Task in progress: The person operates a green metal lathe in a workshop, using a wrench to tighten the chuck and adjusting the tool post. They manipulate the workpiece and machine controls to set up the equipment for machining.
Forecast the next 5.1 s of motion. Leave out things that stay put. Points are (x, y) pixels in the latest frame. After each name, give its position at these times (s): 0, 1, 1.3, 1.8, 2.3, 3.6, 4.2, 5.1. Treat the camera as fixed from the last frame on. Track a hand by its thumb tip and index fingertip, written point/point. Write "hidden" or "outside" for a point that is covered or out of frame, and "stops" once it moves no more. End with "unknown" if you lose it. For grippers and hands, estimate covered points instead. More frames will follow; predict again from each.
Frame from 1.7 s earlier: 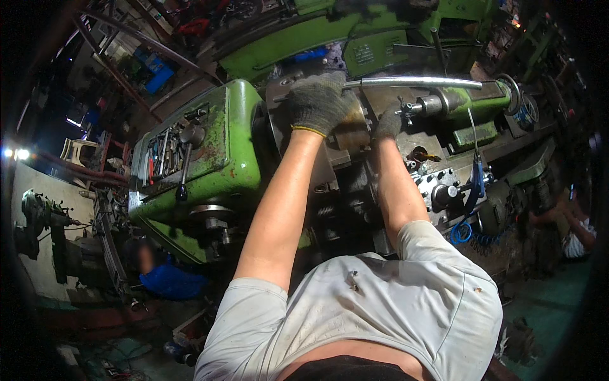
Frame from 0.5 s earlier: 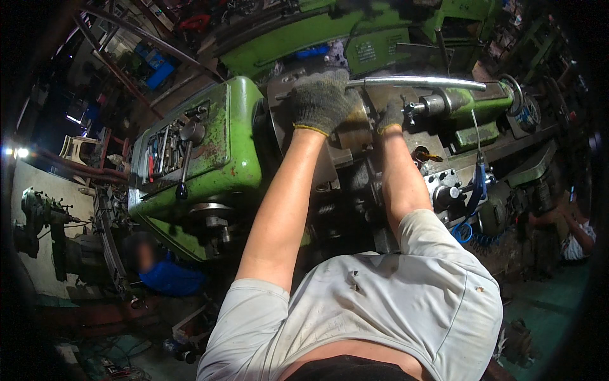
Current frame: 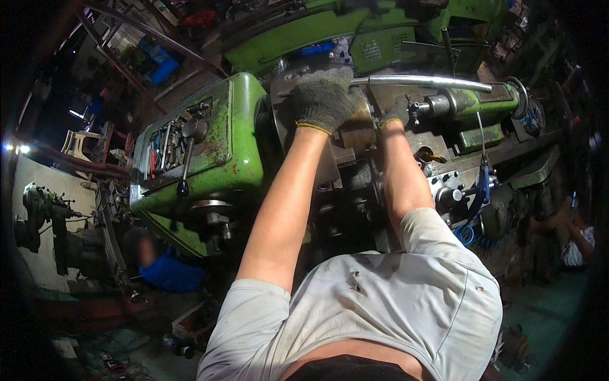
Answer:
steel T-handle chuck key with long sleeve: (384, 80) (381, 80) (381, 79) (394, 76) (389, 67) hidden hidden (376, 70)
small cylindrical metal bushing: hidden hidden hidden hidden (406, 182) (401, 228) (401, 213) (409, 128)
left hand: (357, 87)/(343, 84) (359, 86)/(345, 80) (358, 88)/(344, 83) (368, 84)/(357, 76) (368, 70)/(360, 67) (345, 72)/(331, 66) (347, 73)/(334, 68) (354, 77)/(347, 66)
right hand: (398, 96)/(392, 98) (396, 97)/(393, 99) (401, 96)/(396, 98) (395, 110)/(402, 110) (414, 182)/(415, 169) (392, 240)/(393, 216) (406, 211)/(396, 204) (400, 127)/(406, 119)

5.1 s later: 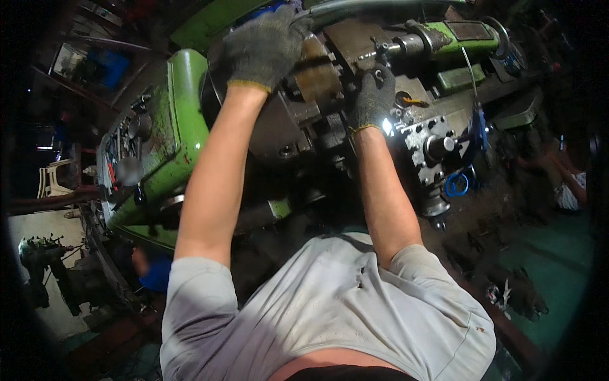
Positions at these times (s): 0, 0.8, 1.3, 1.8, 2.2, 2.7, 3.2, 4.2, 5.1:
steel T-handle chuck key with long sleeve: (328, 11) (341, 67) (327, 30) (318, 11) (296, 15) (289, 52) (291, 42) (267, 26) (304, 25)
small cylindrical metal bushing: (379, 73) (365, 67) (357, 64) (346, 66) (340, 64) (339, 66) (333, 70) hidden (333, 69)
left hand: (301, 23)/(292, 13) (306, 86)/(298, 64) (299, 41)/(290, 33) (294, 21)/(286, 22) (265, 63)/(277, 33) (287, 38)/(303, 0) (301, 22)/(305, 18) (286, 20)/(287, 6) (273, 102)/(253, 76)
right hand: (368, 74)/(374, 65) (359, 73)/(364, 70) (352, 66)/(363, 60) (358, 67)/(366, 64) (350, 64)/(357, 60) (353, 67)/(360, 62) (347, 67)/(347, 60) stops

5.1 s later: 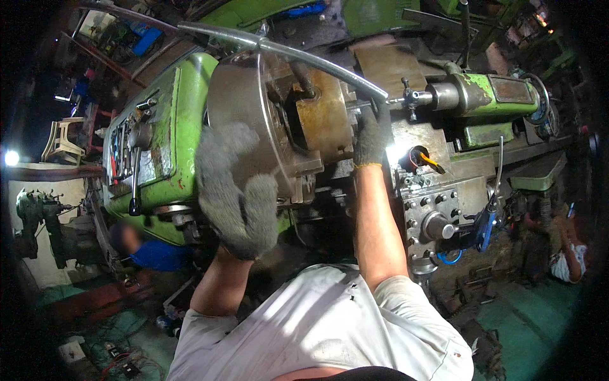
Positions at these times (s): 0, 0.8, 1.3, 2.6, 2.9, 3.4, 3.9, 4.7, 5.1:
small cylindrical metal bushing: (355, 106) (357, 113) hidden (340, 107) (342, 108) hidden hidden hidden hidden
left hand: (263, 173)/(245, 138) (399, 176)/(400, 156) (367, 107)/(372, 106) (352, 111)/(362, 99) (359, 111)/(363, 97) (366, 108)/(363, 101) (367, 105)/(366, 101) (363, 105)/(365, 102) (361, 104)/(366, 110)
right hand: (369, 103)/(371, 94) (555, 273)/(559, 245) (553, 119)/(557, 122) (537, 97)/(538, 84) (539, 100)/(541, 89) (540, 99)/(541, 90) (539, 98)/(540, 89) (539, 93)/(535, 86) (541, 92)/(536, 89)

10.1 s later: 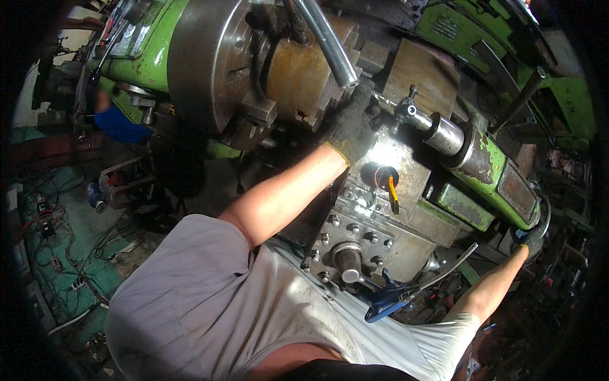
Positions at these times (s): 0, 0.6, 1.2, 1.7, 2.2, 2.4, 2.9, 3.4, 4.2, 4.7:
steel T-handle chuck key with long sleeve: (321, 27) (321, 27) (321, 27) (321, 27) (321, 27) (321, 27) outside outside outside outside
small cylindrical metal bushing: hidden hidden hidden hidden (356, 86) (356, 86) (356, 86) (356, 86) (375, 87) (362, 80)
metal tailstock handwheel: (540, 215) (541, 216) (540, 214) (540, 215) (540, 214) (539, 215) (536, 235) stops
left hand: (366, 87)/(369, 89) (362, 89)/(366, 94) (362, 92)/(372, 91) (367, 99)/(373, 90) (360, 114)/(370, 107) (354, 174)/(363, 150) outside outside outside outside
right hand: (541, 213)/(538, 207) (541, 213)/(537, 208) (540, 212)/(537, 208) (541, 211)/(536, 207) (539, 210)/(534, 207) (537, 208)/(533, 206) (517, 272)/(515, 267) outside/(439, 374) (373, 87)/(378, 89) (375, 81)/(370, 81)

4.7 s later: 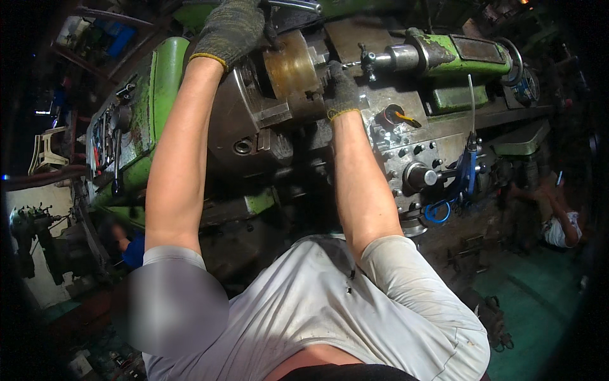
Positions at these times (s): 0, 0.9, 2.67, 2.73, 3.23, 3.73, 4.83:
steel T-handle chuck key with long sleeve: (272, 6) (277, 7) (271, 4) (267, 6) (264, 15) outside (276, 5)
small cylindrical metal bushing: (325, 68) (325, 66) hidden hidden hidden hidden (304, 88)
left hand: (254, 11)/outside (255, 10)/outside (274, 6)/outside (285, 16)/outside (281, 34)/outside (282, 8)/outside (299, 5)/outside
right hand: (334, 61)/(331, 64) (333, 60)/(330, 65) (335, 62)/(331, 68) (333, 61)/(331, 67) (332, 63)/(325, 64) (334, 67)/(328, 64) outside

